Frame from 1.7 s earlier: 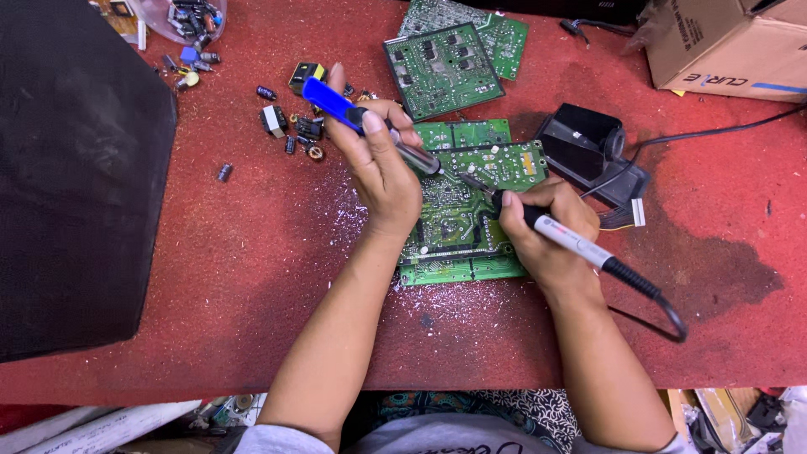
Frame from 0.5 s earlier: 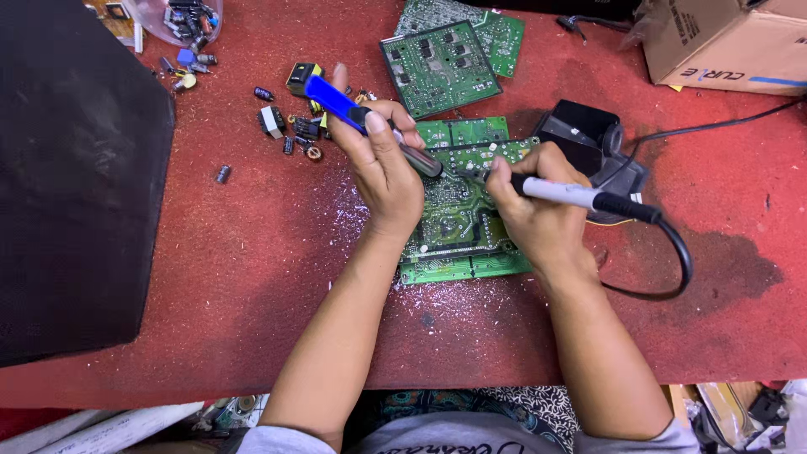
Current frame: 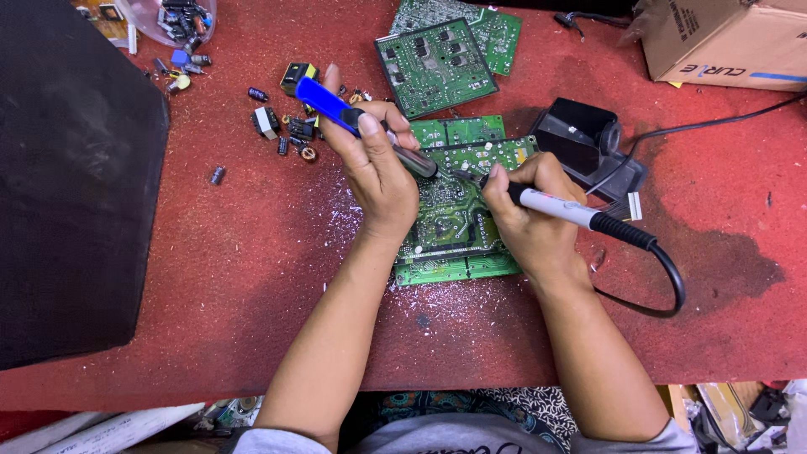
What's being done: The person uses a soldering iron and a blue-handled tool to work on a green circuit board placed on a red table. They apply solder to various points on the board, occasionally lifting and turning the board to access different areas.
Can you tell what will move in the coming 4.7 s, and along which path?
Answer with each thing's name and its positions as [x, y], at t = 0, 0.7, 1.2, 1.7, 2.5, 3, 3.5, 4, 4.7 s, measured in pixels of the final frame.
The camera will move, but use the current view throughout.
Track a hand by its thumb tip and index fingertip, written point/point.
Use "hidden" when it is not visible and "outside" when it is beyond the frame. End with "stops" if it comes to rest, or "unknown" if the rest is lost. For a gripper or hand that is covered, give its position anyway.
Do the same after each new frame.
blue and silver desoldering pump: [364, 126] [366, 128] [367, 127] [368, 128] [355, 118] [391, 62] [404, 74] [410, 77] [428, 89]
white and black soldering iron: [537, 202] [553, 190] [545, 196] [548, 195] [573, 181] [572, 191] [574, 197] [575, 196] [653, 178]
left hand: [361, 120]/[332, 76] [364, 120]/[333, 76] [364, 118]/[335, 75] [365, 121]/[336, 77] [343, 107]/[311, 65] [382, 44]/outside [398, 57]/[391, 9] [409, 60]/[404, 14] [453, 94]/[449, 58]
right hand: [497, 167]/[515, 192] [506, 160]/[524, 183] [500, 163]/[519, 190] [498, 166]/[518, 186] [508, 171]/[528, 168] [510, 186]/[524, 174] [513, 194]/[528, 175] [515, 193]/[529, 175] [597, 154]/[615, 150]

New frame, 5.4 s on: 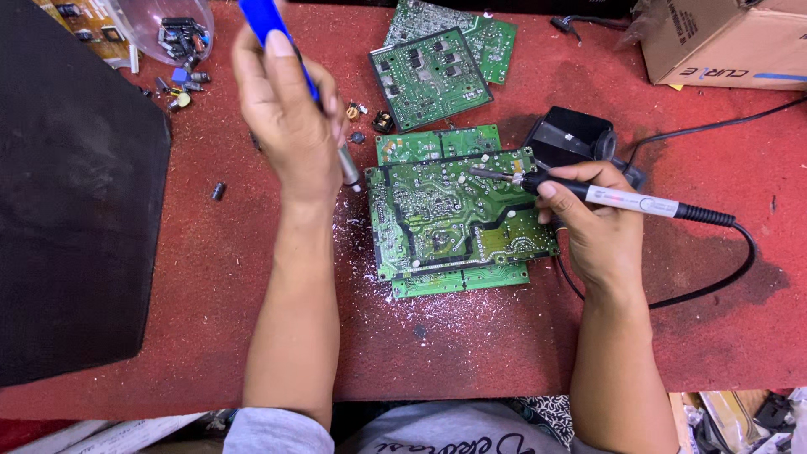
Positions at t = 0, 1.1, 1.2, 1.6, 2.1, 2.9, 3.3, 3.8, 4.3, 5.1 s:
blue and silver desoldering pump: [306, 86] [368, 96] [379, 99] [390, 102] [395, 102] stops
white and black soldering iron: [603, 197] [577, 201] [576, 201] [574, 201] [549, 234] [560, 226] [557, 225] [564, 219] [568, 213] [580, 207]
left hand: [280, 44]/[283, 17] [345, 72]/[362, 40] [359, 75]/[377, 45] [371, 79]/[391, 50] [381, 80]/[400, 52] stops
right hand: [544, 184]/[557, 176] [517, 193]/[531, 185] [518, 191]/[531, 185] [516, 191]/[530, 185] [497, 207]/[515, 205] [513, 195]/[527, 200] [509, 196]/[520, 201] [514, 194]/[523, 197] [516, 191]/[526, 192] [526, 191]/[537, 189]

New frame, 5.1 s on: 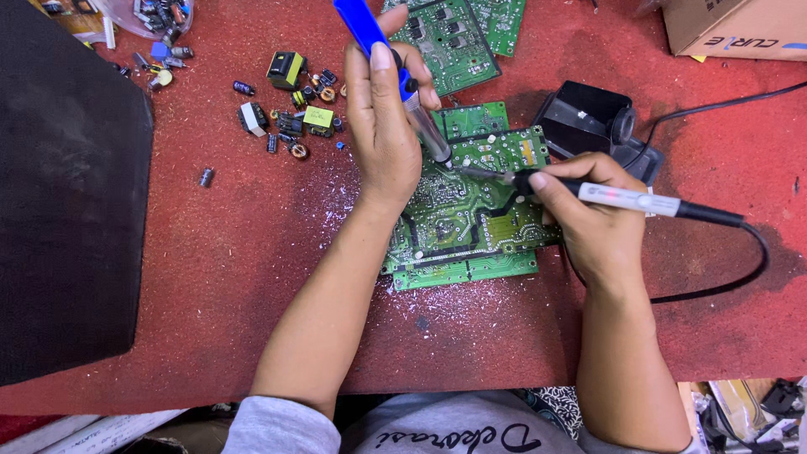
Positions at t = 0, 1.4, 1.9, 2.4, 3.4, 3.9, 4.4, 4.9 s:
blue and silver desoldering pump: [396, 79] [242, 65] [360, 56] [338, 58] [334, 106] [335, 75] [375, 83] [374, 77]
left hand: [378, 53]/[402, 18] [212, 16]/outside [377, 43]/[387, 14] [329, 26]/[341, 27] [322, 67]/[325, 55] [299, 35]/[303, 9] [370, 50]/[357, 16] [369, 47]/[355, 12]

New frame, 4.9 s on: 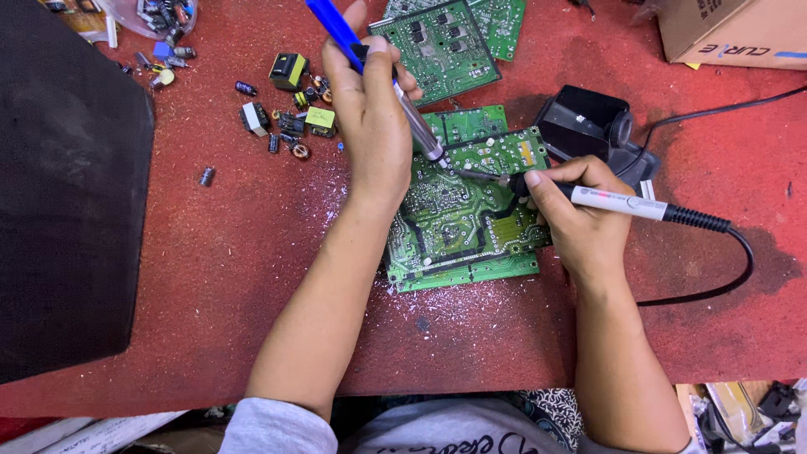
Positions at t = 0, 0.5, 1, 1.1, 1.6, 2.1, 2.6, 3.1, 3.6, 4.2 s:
white and black soldering iron: [589, 197] [586, 198] [575, 224] [574, 229] [576, 244] [563, 243] stops
left hand: [376, 46]/[362, 11] [384, 50]/[378, 30] [390, 49]/[385, 44] [385, 46]/[380, 40] [381, 45]/[371, 13] [385, 45]/[379, 23] stops
right hand: [533, 171]/[545, 182] [532, 171]/[542, 181] [526, 188]/[540, 202] [524, 194]/[537, 206] [536, 201]/[547, 215] [518, 204]/[530, 216] [511, 207]/[525, 214] [512, 205]/[527, 215] stops

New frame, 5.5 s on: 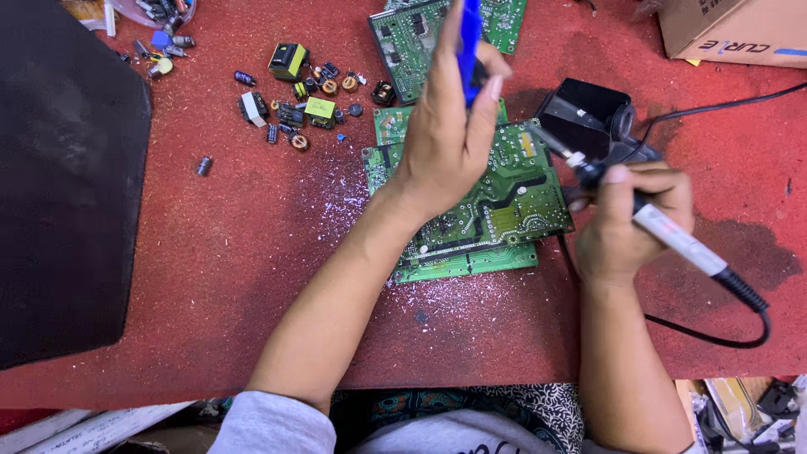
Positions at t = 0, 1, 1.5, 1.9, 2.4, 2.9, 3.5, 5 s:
blue and silver desoldering pump: [469, 82] [268, 57] [287, 55] [329, 126] [299, 173] [298, 223] [320, 189] [318, 113]
white and black soldering iron: [648, 217] [573, 221] [562, 224] [632, 202] [657, 205] [669, 246] [664, 188] [575, 215]
large green circuit board with brown component side: [468, 192] [459, 195] [459, 195] [466, 197] [460, 174] [472, 201] [465, 210] [455, 209]
left hand: [493, 79]/[461, 3] [247, 8]/outside outside [357, 123]/[332, 150] [339, 153]/[333, 140] [333, 198]/[329, 186] [361, 162]/[347, 150] [269, 93]/[286, 51]
right hand: [621, 166]/[628, 190] [527, 183]/[541, 194] [514, 186]/[529, 196] [597, 157]/[611, 146] [627, 179]/[665, 137] [667, 225]/[685, 183] [624, 158]/[652, 125] [527, 190]/[541, 191]

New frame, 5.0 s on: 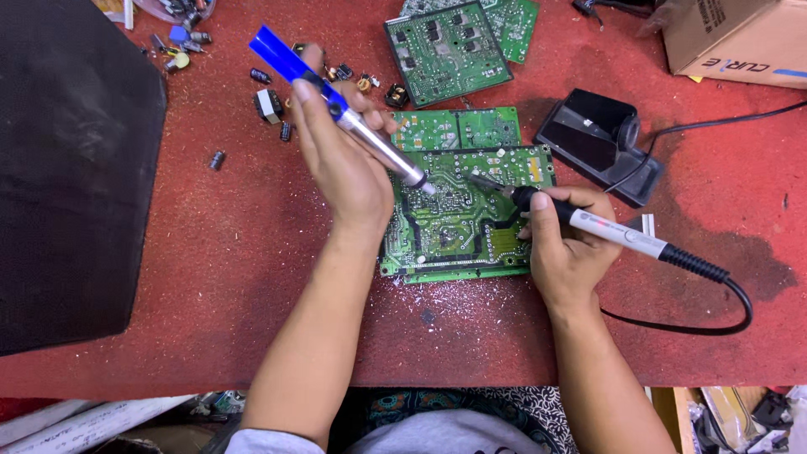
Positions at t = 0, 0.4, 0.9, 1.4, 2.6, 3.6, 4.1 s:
blue and silver desoldering pump: [343, 112] [352, 113] [361, 114] [368, 115] [216, 105] [399, 131] [406, 130]
white and black soldering iron: [588, 222] [584, 225] [580, 226] [570, 243] [629, 197] [687, 142] [685, 148]
large green circuit board with brown component side: [467, 211] [467, 211] [467, 211] [467, 211] [523, 140] [543, 118] [543, 120]
left hand: [300, 91]/[314, 51] [346, 98]/[337, 68] [358, 107]/[346, 73] [374, 111]/[358, 72] [206, 73]/[189, 59] [437, 129]/[440, 114] [457, 142]/[438, 123]
right hand: [541, 196]/[555, 197] [539, 198]/[553, 199] [539, 198]/[546, 202] [531, 209]/[539, 212] [581, 125]/[578, 154] [639, 95]/[686, 88] [639, 98]/[686, 93]

